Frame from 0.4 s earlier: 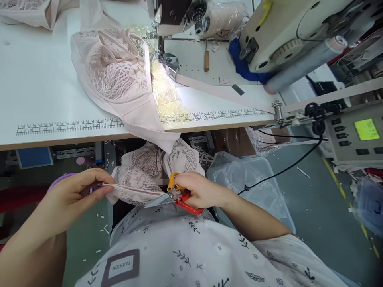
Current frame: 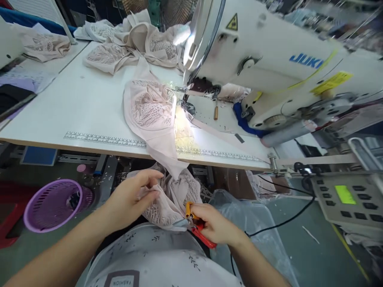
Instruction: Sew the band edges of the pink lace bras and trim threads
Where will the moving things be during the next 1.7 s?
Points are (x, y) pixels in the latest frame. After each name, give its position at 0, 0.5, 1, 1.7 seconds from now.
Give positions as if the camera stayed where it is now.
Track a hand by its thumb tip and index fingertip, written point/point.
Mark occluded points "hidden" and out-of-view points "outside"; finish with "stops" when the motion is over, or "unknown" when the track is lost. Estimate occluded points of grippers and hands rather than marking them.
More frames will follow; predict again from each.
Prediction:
scissors with red and yellow handles: (193, 222) (206, 183) (221, 205) (219, 143)
pink lace bra: (163, 204) (158, 191) stops
small pink fabric strip: hidden (185, 191) (186, 194) (168, 186)
left hand: (154, 189)/(161, 178) (182, 191)/(189, 164) (185, 193)/(182, 207) (167, 189)/(171, 194)
right hand: (196, 226)/(201, 224) (187, 197)/(193, 188) (194, 195)/(203, 198) (222, 148)/(229, 152)

